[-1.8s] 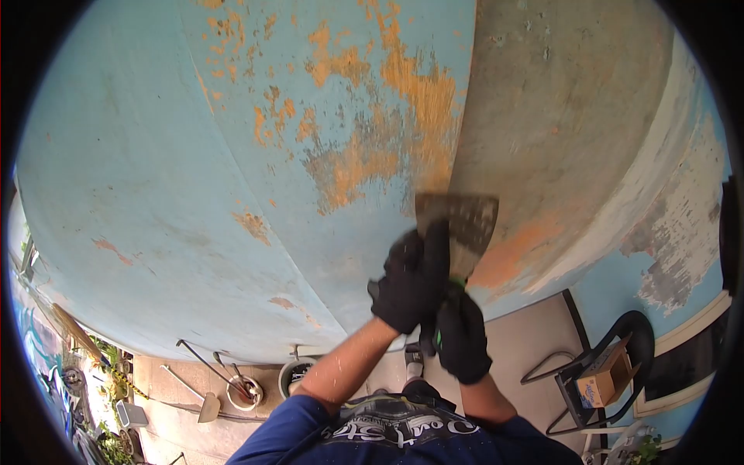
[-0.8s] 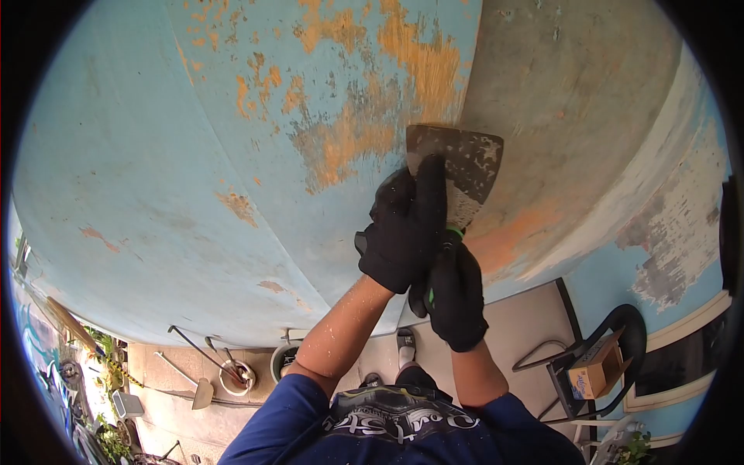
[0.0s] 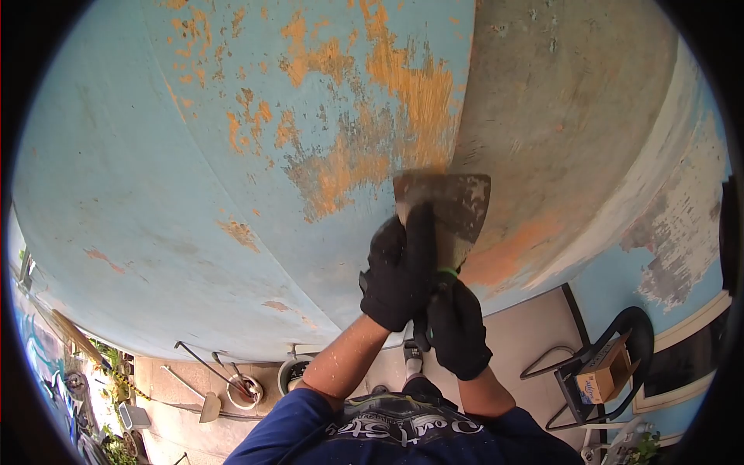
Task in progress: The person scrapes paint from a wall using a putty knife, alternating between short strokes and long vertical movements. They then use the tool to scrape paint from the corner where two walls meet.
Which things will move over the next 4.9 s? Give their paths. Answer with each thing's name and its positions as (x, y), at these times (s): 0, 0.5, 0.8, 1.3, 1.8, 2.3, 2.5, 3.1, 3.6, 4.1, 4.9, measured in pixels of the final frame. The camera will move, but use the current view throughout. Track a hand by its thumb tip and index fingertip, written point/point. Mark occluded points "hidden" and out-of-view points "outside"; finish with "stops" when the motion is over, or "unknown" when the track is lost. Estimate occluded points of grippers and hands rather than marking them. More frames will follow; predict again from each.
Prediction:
putty knife with green and black handle: (449, 253) (443, 274) (453, 223) (417, 274) (457, 322) (462, 263) (463, 247) (478, 259) (476, 249) (466, 245) (464, 240)
left hand: (423, 240)/(429, 207) (423, 254)/(425, 219) (427, 201)/(431, 173) (387, 262)/(387, 246) (427, 343)/(431, 339) (371, 320)/(377, 323) (378, 316)/(384, 320) (380, 323)/(383, 327) (383, 321)/(384, 323) stops
right hand: (427, 315)/(431, 292) (423, 315)/(423, 296) (431, 275)/(424, 271) (438, 326)/(433, 301) (522, 297)/(492, 314) (521, 252)/(479, 252) (489, 258)/(463, 266) (503, 275)/(483, 272) (515, 265)/(486, 264) (496, 251)/(482, 261) (504, 245)/(479, 258)

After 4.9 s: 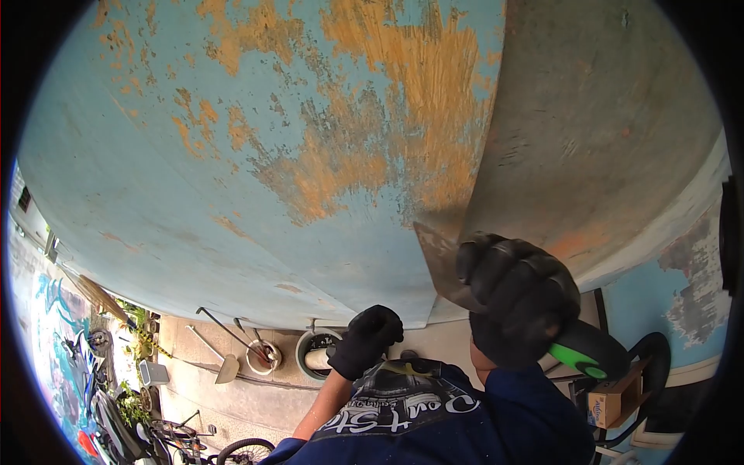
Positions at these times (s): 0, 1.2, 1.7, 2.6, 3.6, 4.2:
putty knife with green and black handle: (477, 293) (476, 289) (467, 287) (447, 316) (446, 295) (453, 301)
left hand: (398, 325)/(397, 325) (406, 317)/(406, 318) (408, 318)/(407, 320) (423, 323)/(434, 306) (426, 235)/(430, 237) (432, 277)/(441, 252)
right hand: (527, 323)/(494, 313) (512, 359)/(494, 329) (525, 340)/(495, 325) (491, 378)/(473, 359) (421, 334)/(421, 317) (426, 356)/(441, 339)

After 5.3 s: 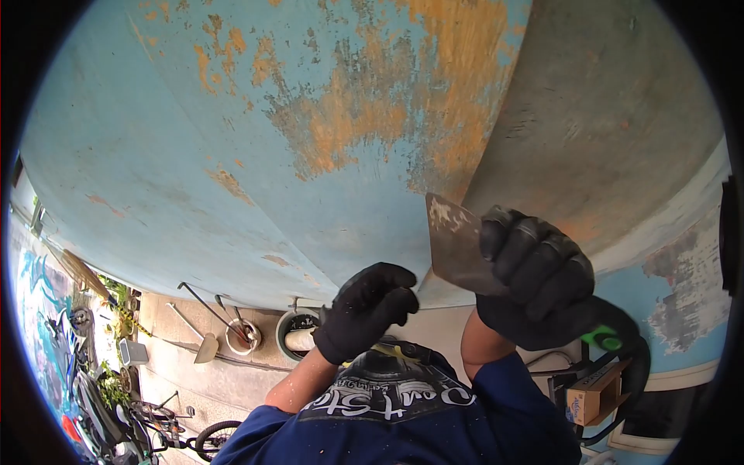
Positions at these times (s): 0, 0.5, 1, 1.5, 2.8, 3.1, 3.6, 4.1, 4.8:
putty knife with green and black handle: (488, 270) (470, 254) (467, 296) (442, 285) (454, 275) (452, 269) (450, 281) (470, 252) (389, 281)
left hand: (405, 293)/(411, 285) (358, 287)/(366, 284) (423, 314)/(434, 301) (434, 235)/(437, 226) (439, 238)/(445, 210) (437, 219)/(436, 197) (435, 241)/(441, 220) (472, 240)/(476, 218) (394, 280)/(409, 277)
right hand: (602, 313)/(528, 302) (525, 317)/(496, 303) (560, 350)/(510, 342) (436, 337)/(431, 307) (425, 333)/(432, 306) (425, 325)/(439, 295) (419, 342)/(434, 309) (449, 316)/(441, 278) (589, 319)/(525, 225)

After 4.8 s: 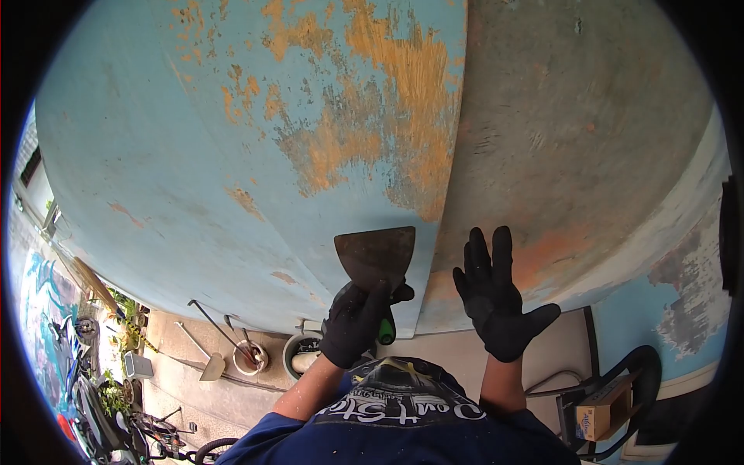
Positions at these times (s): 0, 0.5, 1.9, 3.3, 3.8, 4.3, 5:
putty knife with green and black handle: (380, 286) (360, 296) (364, 288) stops
left hand: (384, 284)/(399, 283) (363, 295)/(373, 293) (371, 286)/(380, 288) stops
right hand: (567, 311)/(500, 231) (555, 304)/(461, 245) (551, 264)/(495, 229) (543, 279)/(467, 247) (507, 274)/(448, 262) (505, 294)/(459, 254) (526, 274)/(440, 276)

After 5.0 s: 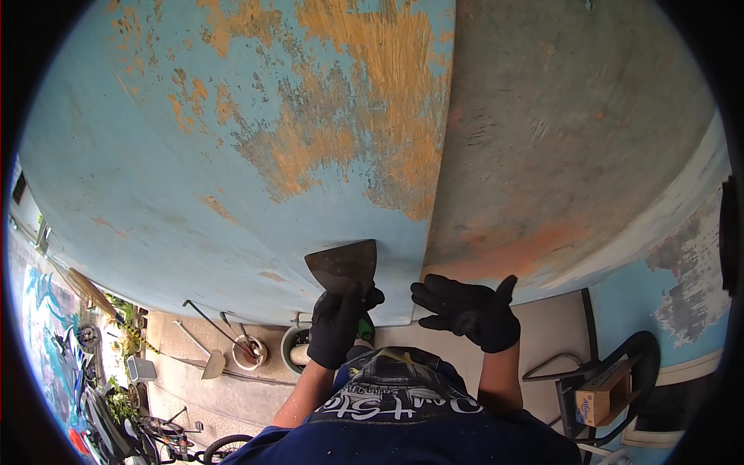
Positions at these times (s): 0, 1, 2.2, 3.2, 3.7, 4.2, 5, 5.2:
putty knife with green and black handle: (350, 291) (372, 295) (383, 238) (379, 255) (385, 255) (382, 247) (390, 313) (402, 311)
left hand: (356, 287)/(368, 288) (370, 294)/(386, 300) (402, 302)/(395, 251) (391, 300)/(395, 260) (396, 306)/(395, 262) (388, 301)/(390, 251) (387, 326)/(393, 316) (385, 311)/(394, 303)
right hand: (524, 276)/(432, 276) (454, 310)/(425, 266) (483, 259)/(439, 227) (465, 247)/(437, 236) (488, 236)/(440, 229) (484, 219)/(448, 196) (404, 351)/(409, 304) (407, 360)/(416, 323)

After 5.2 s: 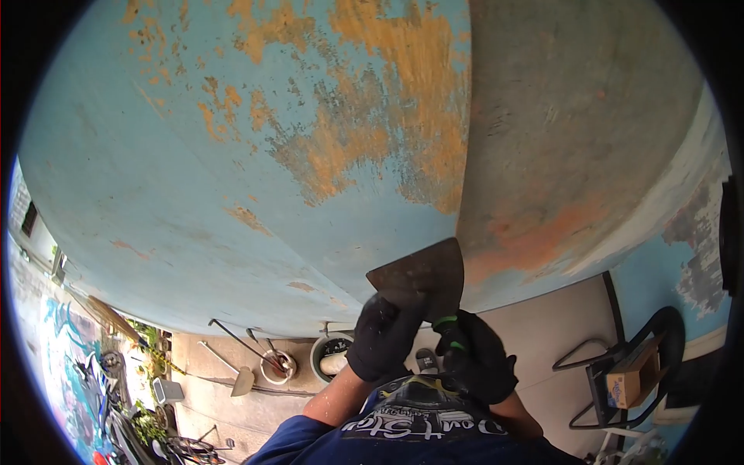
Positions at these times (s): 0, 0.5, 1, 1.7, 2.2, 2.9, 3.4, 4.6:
putty knife with green and black handle: (437, 305) (442, 284) (450, 248) (408, 305) (345, 321) (393, 316) (373, 292) (398, 262)
left hand: (422, 305)/(429, 296) (426, 263)/(431, 249) (436, 224)/(447, 227) (398, 283)/(405, 282) (331, 307)/(340, 302) (374, 340)/(394, 308) (357, 309)/(372, 304) (373, 347)/(395, 318)
right hand: (445, 353)/(450, 315) (421, 336)/(465, 290) (415, 304)/(435, 265) (409, 350)/(428, 312) (380, 419)/(376, 347) (374, 361)/(395, 319) (447, 332)/(454, 304) (397, 238)/(399, 200)

